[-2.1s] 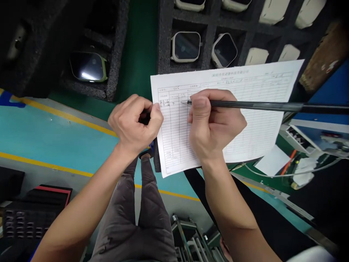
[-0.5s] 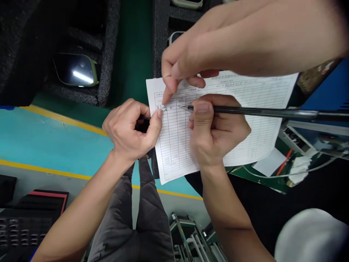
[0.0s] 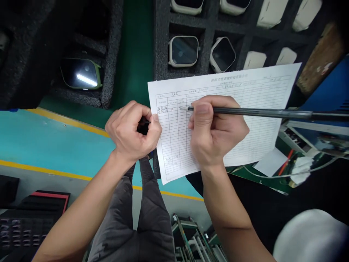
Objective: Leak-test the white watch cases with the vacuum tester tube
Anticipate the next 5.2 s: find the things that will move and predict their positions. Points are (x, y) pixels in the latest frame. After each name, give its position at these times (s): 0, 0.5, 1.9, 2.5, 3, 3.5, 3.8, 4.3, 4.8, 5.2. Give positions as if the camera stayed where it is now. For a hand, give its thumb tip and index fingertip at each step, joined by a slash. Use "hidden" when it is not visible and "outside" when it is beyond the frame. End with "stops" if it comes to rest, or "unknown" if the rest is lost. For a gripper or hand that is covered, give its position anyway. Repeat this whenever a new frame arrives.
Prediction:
black pen: (267, 113) (272, 125) (264, 87) (260, 100) (270, 104) (258, 96) (222, 110) (231, 111) (225, 126) (234, 114)
white printed paper form: (220, 124) (221, 123) (210, 116) (208, 125) (206, 130) (213, 125) (210, 123) (207, 126) (217, 130) (215, 131)
left hand: (159, 114)/(148, 125) (157, 116)/(145, 125) (138, 78)/(131, 90) (129, 86)/(131, 95) (131, 82)/(132, 92) (134, 78)/(132, 89) (135, 80)/(134, 90) (136, 84)/(135, 93) (138, 90)/(137, 99) (140, 89)/(138, 98)
right hand: (202, 106)/(191, 108) (192, 113)/(184, 111) (282, 74)/(298, 46) (276, 78)/(286, 60) (297, 76)/(286, 70) (277, 65)/(266, 59) (227, 83)/(224, 73) (243, 87)/(235, 76) (231, 101)/(220, 87) (251, 86)/(241, 70)

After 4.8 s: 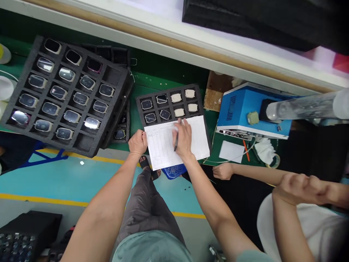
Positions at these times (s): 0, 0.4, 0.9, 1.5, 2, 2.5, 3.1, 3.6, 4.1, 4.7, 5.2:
black pen: (177, 140) (178, 135) (177, 133) (177, 133) (180, 137) (189, 133) (179, 141) (177, 139) (175, 135) (174, 134) (170, 137)
right hand: (173, 132)/(171, 126) (176, 127)/(175, 120) (175, 124)/(175, 119) (175, 124)/(176, 120) (178, 128)/(178, 125) (187, 123)/(186, 118) (173, 134)/(167, 136) (169, 133)/(164, 135) (163, 132)/(161, 133) (163, 132)/(161, 134) (158, 135)/(157, 136)

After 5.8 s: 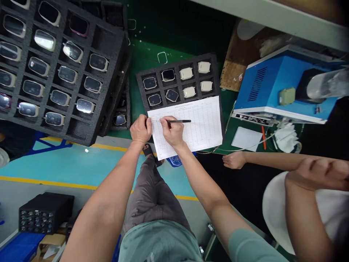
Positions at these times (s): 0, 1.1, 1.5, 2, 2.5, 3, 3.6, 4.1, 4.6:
black pen: (175, 122) (183, 120) (192, 122) (192, 151) (190, 157) (217, 138) (220, 128) (234, 128) (227, 115)
white printed paper form: (185, 127) (186, 127) (186, 127) (187, 126) (187, 126) (187, 126) (185, 127) (189, 128) (186, 117)
left hand: (148, 118)/(147, 122) (149, 118)/(147, 122) (149, 118)/(147, 122) (149, 117)/(147, 120) (152, 118)/(148, 120) (151, 119)/(147, 121) (151, 119)/(146, 122) (151, 120)/(147, 122) (155, 121)/(148, 123)
right hand: (163, 119)/(161, 122) (170, 117)/(167, 120) (179, 116)/(174, 113) (186, 144)/(186, 132) (181, 152)/(184, 139) (212, 130)/(221, 123) (216, 120)/(222, 118) (225, 117)/(228, 117) (228, 104)/(230, 99)

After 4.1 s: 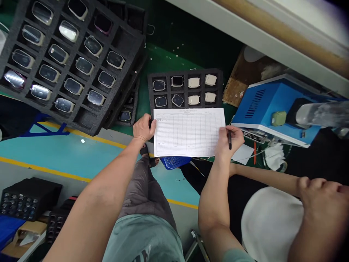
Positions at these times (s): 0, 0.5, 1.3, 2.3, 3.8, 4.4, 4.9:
black pen: (230, 139) (225, 126) (191, 145) stops
white printed paper form: (189, 132) (187, 122) stops
right hand: (223, 127)/(226, 128) (227, 116)/(230, 112) (181, 137)/(178, 136) (176, 137)/(173, 138) stops

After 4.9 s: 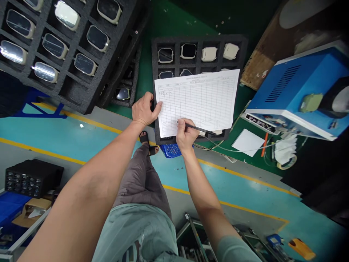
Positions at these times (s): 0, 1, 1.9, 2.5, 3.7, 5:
black pen: (197, 128) (195, 128) (208, 130) (195, 134) (199, 133) (200, 129)
right hand: (182, 121)/(178, 122) (180, 121)/(176, 122) (193, 121)/(189, 120) (181, 123)/(178, 122) (184, 124)/(181, 122) (186, 121)/(182, 123)

